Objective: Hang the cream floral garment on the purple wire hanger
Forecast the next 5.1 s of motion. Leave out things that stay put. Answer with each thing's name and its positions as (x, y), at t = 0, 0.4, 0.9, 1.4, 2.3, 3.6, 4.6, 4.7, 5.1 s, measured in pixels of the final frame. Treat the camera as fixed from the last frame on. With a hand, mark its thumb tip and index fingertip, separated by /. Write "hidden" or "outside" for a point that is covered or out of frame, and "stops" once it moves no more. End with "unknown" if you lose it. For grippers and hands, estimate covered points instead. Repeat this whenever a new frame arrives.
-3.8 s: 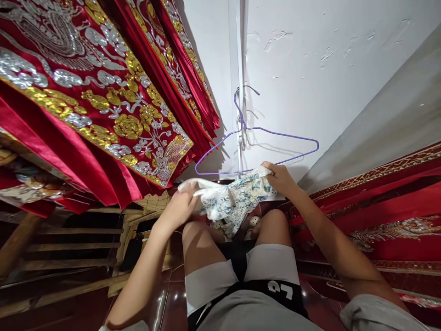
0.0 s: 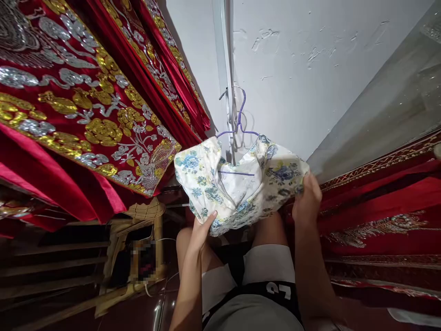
cream floral garment: (238, 187) (222, 183) (222, 182) (224, 180) (239, 171) (248, 177) (234, 226) (237, 219) (237, 201)
left hand: (216, 211)/(209, 200) (226, 215)/(219, 201) (224, 215)/(217, 204) (222, 212)/(207, 206) (236, 201)/(236, 196) unknown
right hand: (305, 177)/(304, 174) (235, 206)/(238, 215) (238, 204)/(238, 210) (243, 210)/(248, 218) (243, 164)/(240, 173) (244, 204)/(245, 214) unknown

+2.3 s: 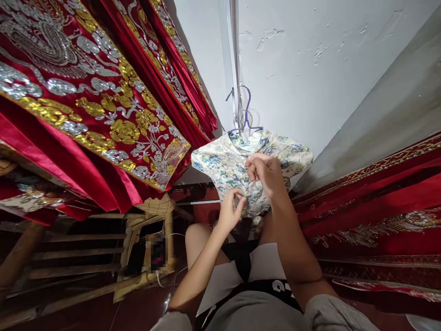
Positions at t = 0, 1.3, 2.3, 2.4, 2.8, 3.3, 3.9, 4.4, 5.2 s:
cream floral garment: (245, 167) (253, 174) (240, 219) (243, 213) (243, 196) (237, 201) (239, 198) (247, 194) (250, 191)
purple wire hanger: (246, 130) (246, 130) (246, 130) (246, 130) (246, 130) (246, 130) (246, 130) (246, 130) (250, 144)
right hand: (249, 160)/(245, 168) (250, 199)/(250, 208) unknown

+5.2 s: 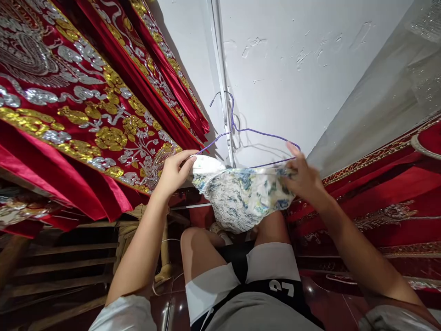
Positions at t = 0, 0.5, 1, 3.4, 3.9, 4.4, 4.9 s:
cream floral garment: (241, 193) (245, 187) (246, 185) (213, 188) (215, 185) (235, 171) (220, 174)
purple wire hanger: (238, 147) (234, 142) (231, 141) (222, 143) stops
left hand: (196, 158)/(201, 155) (190, 151)/(194, 147) (200, 150)/(203, 147) unknown
right hand: (280, 173)/(282, 148) (287, 156)/(296, 162) (309, 154)/(287, 159) (234, 201)/(237, 210) (232, 202)/(239, 212) (227, 209)/(227, 217) (223, 146)/(221, 157)

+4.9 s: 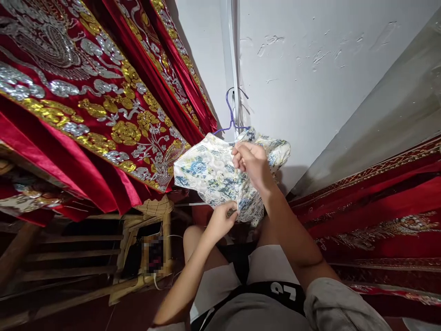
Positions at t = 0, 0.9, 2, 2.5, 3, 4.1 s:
cream floral garment: (229, 173) (234, 166) (246, 201) (239, 214) (233, 201) (234, 191)
purple wire hanger: (232, 131) (232, 131) (232, 131) (232, 131) (232, 131) (248, 144)
right hand: (235, 145)/(233, 156) (229, 201)/(232, 211) unknown

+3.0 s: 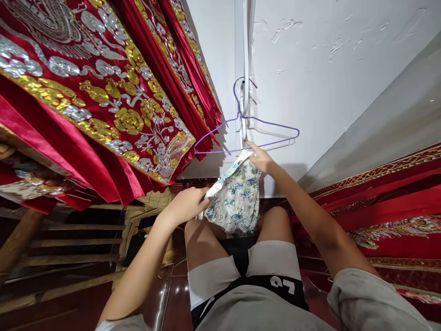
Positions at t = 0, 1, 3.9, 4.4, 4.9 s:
cream floral garment: (236, 196) (238, 186) (261, 168) (246, 176) (232, 180)
purple wire hanger: (243, 132) (260, 137) (288, 111) (248, 140) (250, 138)
left hand: (208, 199)/(208, 203) (213, 148)/(214, 148) (196, 158)/(220, 161) (211, 191)/(211, 188) (215, 198)/(215, 192)

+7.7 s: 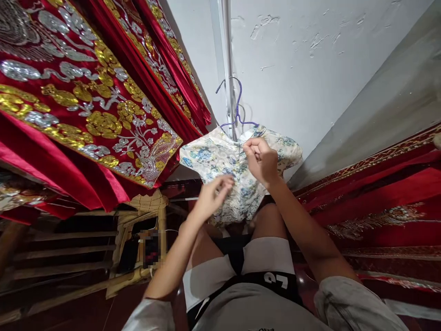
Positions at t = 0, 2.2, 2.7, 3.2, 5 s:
cream floral garment: (238, 172) (246, 209) (238, 209) (228, 197) (241, 182)
left hand: (236, 196)/(239, 195) (242, 199)/(246, 203) (228, 207)/(229, 204) (201, 207)/(189, 220) (200, 144)/(199, 148)
right hand: (247, 145)/(246, 147) (246, 187)/(243, 200) (239, 194)/(235, 191) (248, 162)/(237, 152) (289, 151)/(287, 145)

